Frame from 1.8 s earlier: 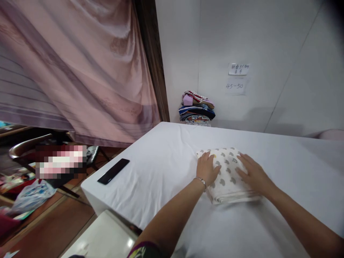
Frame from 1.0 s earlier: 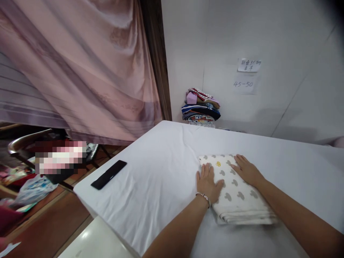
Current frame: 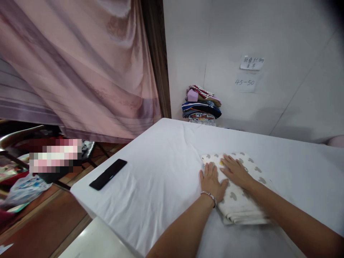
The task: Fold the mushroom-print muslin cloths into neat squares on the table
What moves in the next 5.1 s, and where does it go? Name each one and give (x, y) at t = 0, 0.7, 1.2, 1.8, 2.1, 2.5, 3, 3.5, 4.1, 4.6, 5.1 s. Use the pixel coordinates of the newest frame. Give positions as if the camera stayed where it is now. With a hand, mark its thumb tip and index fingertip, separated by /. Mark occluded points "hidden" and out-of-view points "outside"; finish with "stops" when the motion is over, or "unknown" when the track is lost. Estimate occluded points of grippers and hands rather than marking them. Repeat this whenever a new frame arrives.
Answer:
white mushroom-print muslin cloth: (235, 188) (241, 185) (243, 185) (241, 181) (241, 180) (240, 181) (242, 178) stops
left hand: (227, 180)/(217, 165) (212, 160)/(207, 154) (211, 176)/(207, 167) (200, 172)/(204, 166) (198, 172)/(202, 165) (197, 172)/(199, 165) (273, 207)/(265, 206) (263, 202)/(263, 206) (271, 208)/(269, 209) (269, 207)/(267, 208) (268, 206)/(267, 208)
right hand: (223, 169)/(221, 161) (272, 190)/(273, 177) (266, 177)/(262, 167) (249, 217)/(241, 199) (249, 218)/(240, 200) (289, 210)/(284, 200) (281, 207)/(281, 213) (280, 206)/(280, 214) (278, 207)/(276, 211) stops

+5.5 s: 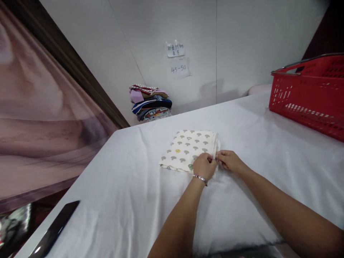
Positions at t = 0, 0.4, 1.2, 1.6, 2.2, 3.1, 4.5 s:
right hand: (215, 156)/(218, 160) (215, 157)/(215, 159) (217, 158)/(220, 162) (215, 157)/(216, 160) (217, 155)/(222, 159) (218, 158)/(212, 154) (215, 143)/(220, 146)

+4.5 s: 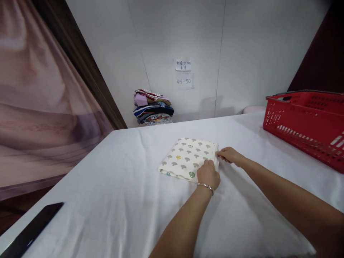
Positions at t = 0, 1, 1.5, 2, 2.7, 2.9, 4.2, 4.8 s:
white mushroom-print muslin cloth: (190, 158) (191, 158) (191, 158) (192, 158) (194, 161) (197, 161) (193, 160) (194, 161)
left hand: (214, 172)/(213, 167) (216, 173)/(214, 167) (216, 172)/(215, 168) (220, 180)/(218, 172) (199, 188)/(204, 182) (174, 174)/(173, 163) (194, 162)/(191, 153) (173, 160)/(164, 158)
right hand: (216, 153)/(221, 156) (216, 156)/(221, 158) (216, 153)/(220, 155) (215, 154)/(219, 157) (210, 182)/(203, 173) (209, 186)/(202, 176) (211, 186)/(201, 177) (210, 142)/(208, 139)

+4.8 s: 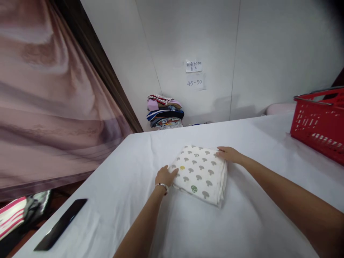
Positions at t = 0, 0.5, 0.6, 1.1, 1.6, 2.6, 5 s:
white mushroom-print muslin cloth: (199, 172) (196, 172) (195, 172) (192, 171) (194, 172) (195, 172) (202, 177)
left hand: (177, 169)/(170, 166) (181, 156)/(182, 152) (192, 165)/(192, 163) (210, 189)/(209, 189) (212, 191)/(210, 192) (214, 192)/(214, 190) (207, 215)/(198, 196)
right hand: (217, 152)/(216, 148) (226, 176)/(223, 170) (228, 175)/(225, 176) (225, 186)/(223, 187) (229, 187)/(225, 190) (228, 189)/(223, 186) (228, 168)/(227, 162)

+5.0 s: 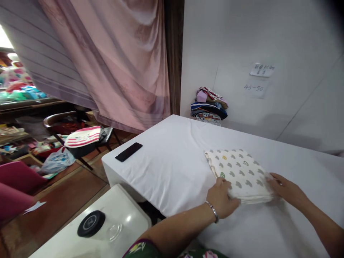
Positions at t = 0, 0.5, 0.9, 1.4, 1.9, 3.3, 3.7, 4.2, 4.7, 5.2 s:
white mushroom-print muslin cloth: (239, 174) (231, 174) (221, 176) (219, 172) (221, 173) (218, 172) stops
left hand: (239, 203)/(233, 186) (205, 179)/(210, 175) (213, 174)/(216, 169) (231, 187)/(228, 185) (237, 192)/(231, 188) (246, 173)/(238, 173) stops
right hand: (270, 181)/(268, 176) (251, 195)/(248, 187) (252, 203)/(245, 198) (256, 183)/(250, 175) (259, 184)/(253, 176) (257, 184)/(251, 183) (252, 182)/(248, 181) (249, 178)/(250, 182) (247, 177)/(249, 182) (254, 186)/(257, 190)

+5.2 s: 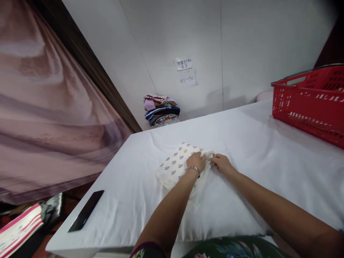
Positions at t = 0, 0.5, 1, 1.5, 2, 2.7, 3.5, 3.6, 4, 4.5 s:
left hand: (204, 156)/(201, 158) (205, 151)/(200, 156) (187, 144)/(183, 142) (184, 142)/(182, 142) (208, 152)/(209, 148) (210, 166)/(210, 155) (210, 159)/(208, 158) (210, 160)/(209, 158) (211, 162)/(210, 158) (205, 180)/(202, 174)
right hand: (212, 161)/(214, 162) (211, 157)/(213, 159) (211, 158)/(212, 159) (211, 156)/(213, 158) (212, 156)/(212, 156) (216, 152)/(215, 151) (215, 156)/(211, 153) (215, 156)/(211, 153) (216, 155)/(213, 155) (217, 156)/(210, 152)

